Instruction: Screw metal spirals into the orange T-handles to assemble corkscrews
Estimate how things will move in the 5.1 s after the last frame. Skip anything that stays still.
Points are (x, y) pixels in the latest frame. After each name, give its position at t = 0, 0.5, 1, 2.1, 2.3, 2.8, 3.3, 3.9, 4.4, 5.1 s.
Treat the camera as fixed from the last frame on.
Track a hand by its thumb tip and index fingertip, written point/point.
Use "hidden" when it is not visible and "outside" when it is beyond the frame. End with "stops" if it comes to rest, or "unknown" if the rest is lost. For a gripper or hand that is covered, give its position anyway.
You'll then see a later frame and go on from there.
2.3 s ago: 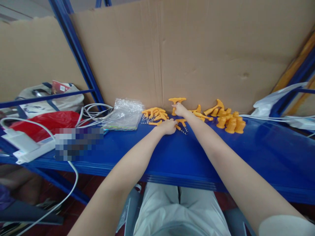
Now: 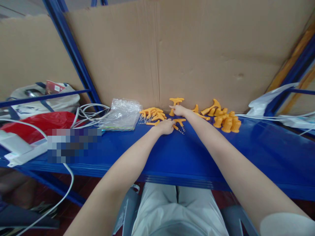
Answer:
orange T-handle with metal spiral: (175, 127) (176, 127) (175, 127) (175, 127) (175, 127) (175, 127) (175, 127) (176, 124) (175, 123) (179, 121)
orange plastic corkscrew sleeve: hidden hidden hidden (212, 124) (210, 124) (198, 123) (198, 123) (196, 123) (195, 122) (192, 120)

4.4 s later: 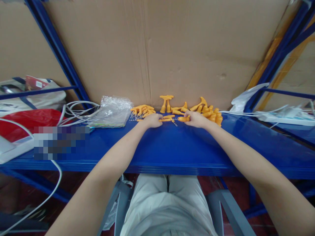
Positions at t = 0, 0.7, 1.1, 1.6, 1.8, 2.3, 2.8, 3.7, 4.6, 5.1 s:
orange T-handle with metal spiral: (165, 120) (168, 117) (168, 116) (167, 116) (167, 116) (167, 117) (167, 116) (169, 116) (172, 111) (176, 111)
orange plastic corkscrew sleeve: (184, 119) (180, 116) (180, 116) (179, 116) (179, 116) (179, 116) (179, 116) (178, 115) (183, 113) (186, 114)
left hand: (160, 122)/(162, 121) (167, 121)/(166, 118) (165, 119)/(165, 115) (166, 118)/(165, 114) (167, 118)/(164, 115) (167, 118)/(164, 116) (167, 118)/(164, 115) (172, 117)/(166, 117) (167, 113)/(167, 105) (167, 122)/(174, 122)
right hand: (185, 122)/(183, 118) (181, 119)/(177, 115) (180, 113)/(183, 116) (180, 120)/(180, 114) (179, 119)/(181, 116) (179, 115)/(184, 120) (180, 112)/(184, 120) (178, 118)/(175, 115) (181, 115)/(180, 113) (185, 113)/(185, 111)

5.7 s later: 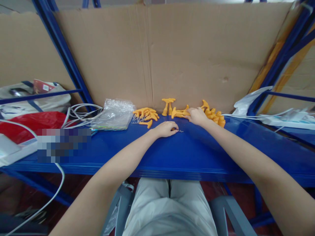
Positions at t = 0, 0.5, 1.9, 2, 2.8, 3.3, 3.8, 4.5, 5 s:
orange T-handle with metal spiral: (176, 113) (173, 112) (173, 104) stops
orange plastic corkscrew sleeve: (186, 116) hidden (171, 114) stops
orange plastic corkscrew sleeve: hidden hidden hidden hidden hidden (207, 118) (206, 118) (199, 120) (191, 126)
left hand: (176, 130)/(178, 131) (176, 130)/(178, 131) (175, 131)/(177, 132) (175, 131)/(177, 131) (175, 130)/(177, 132) (173, 127)/(174, 128) (163, 128)/(166, 126) stops
right hand: (185, 115)/(186, 113) (171, 113)/(171, 113) (170, 115)/(171, 114) (171, 114)/(172, 115) (177, 114)/(177, 115) (206, 118)/(206, 116) (204, 121)/(205, 115) (195, 119)/(193, 114) (191, 129)/(188, 126)

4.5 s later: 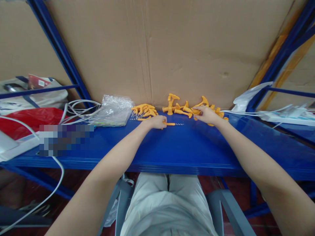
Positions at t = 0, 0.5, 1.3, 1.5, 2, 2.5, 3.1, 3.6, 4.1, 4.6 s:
orange T-handle with metal spiral: (169, 124) (170, 124) (173, 117) stops
orange plastic corkscrew sleeve: (197, 116) (190, 122) (186, 117) (185, 117) (184, 117) (183, 115) (183, 115) stops
left hand: (162, 126)/(165, 125) (163, 125)/(165, 125) (170, 120)/(171, 115) (168, 120)/(170, 114) (168, 120)/(169, 114) (169, 119)/(169, 113) (172, 117)/(169, 113) stops
right hand: (193, 116)/(191, 111) (190, 125)/(187, 122) (183, 119)/(178, 114) (184, 121)/(180, 114) (183, 112)/(187, 120) (184, 118)/(183, 110) (185, 119)/(184, 113) (183, 113)/(187, 121) (185, 107)/(189, 119) (186, 109)/(190, 120)

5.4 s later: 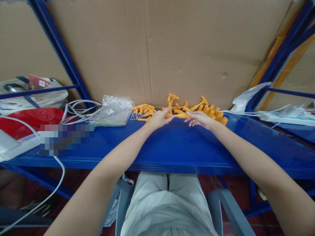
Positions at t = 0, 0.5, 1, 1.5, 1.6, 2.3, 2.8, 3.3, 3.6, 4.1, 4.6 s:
orange T-handle with metal spiral: (171, 116) (172, 117) (188, 115) (177, 96) (171, 96) (159, 98) (159, 98) (152, 103) stops
orange T-handle with metal spiral: (145, 119) (145, 119) (145, 119) (147, 118) (147, 118) (149, 117) hidden hidden hidden hidden (164, 120)
orange plastic corkscrew sleeve: (184, 116) (180, 113) (177, 111) (174, 108) (167, 110) (160, 110) (160, 110) (159, 108) (159, 108) (162, 109) (162, 109)
left hand: (173, 117)/(170, 114) (172, 119)/(171, 116) (161, 116)/(162, 115) (151, 120)/(153, 118) (152, 121)/(155, 118) (153, 121)/(154, 118) (153, 121)/(154, 118) (154, 122)/(154, 120) (155, 122)/(155, 122) (161, 124)/(163, 123) (163, 120)/(165, 116)
right hand: (185, 112)/(184, 117) (177, 125)/(173, 123) (186, 114)/(183, 112) (174, 104)/(170, 102) (168, 104)/(164, 101) (158, 106)/(156, 100) (155, 107)/(155, 98) (158, 113)/(157, 111) (159, 115)/(158, 113) (172, 118)/(165, 116) (208, 113)/(210, 111)

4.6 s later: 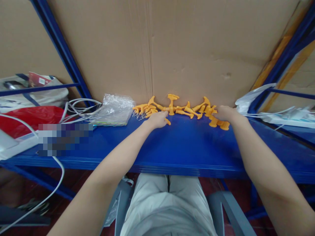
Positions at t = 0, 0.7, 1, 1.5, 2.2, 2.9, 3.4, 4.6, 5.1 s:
orange T-handle with metal spiral: (166, 121) (163, 123) (163, 122) (168, 124) (171, 122) (171, 116) stops
orange plastic corkscrew sleeve: hidden (191, 121) (192, 119) (187, 122) (183, 120) (183, 116) stops
left hand: (165, 120)/(166, 116) (163, 120)/(166, 119) (166, 120)/(162, 118) (164, 126)/(164, 124) (167, 124)/(169, 121) (167, 118)/(168, 116) (166, 117)/(167, 114) stops
right hand: (210, 113)/(212, 112) (189, 125)/(190, 124) (190, 123)/(189, 120) (189, 124)/(186, 123) (184, 123)/(180, 116) (184, 110)/(187, 117) (183, 116)/(184, 116) (184, 109)/(187, 120) (183, 111)/(186, 118)

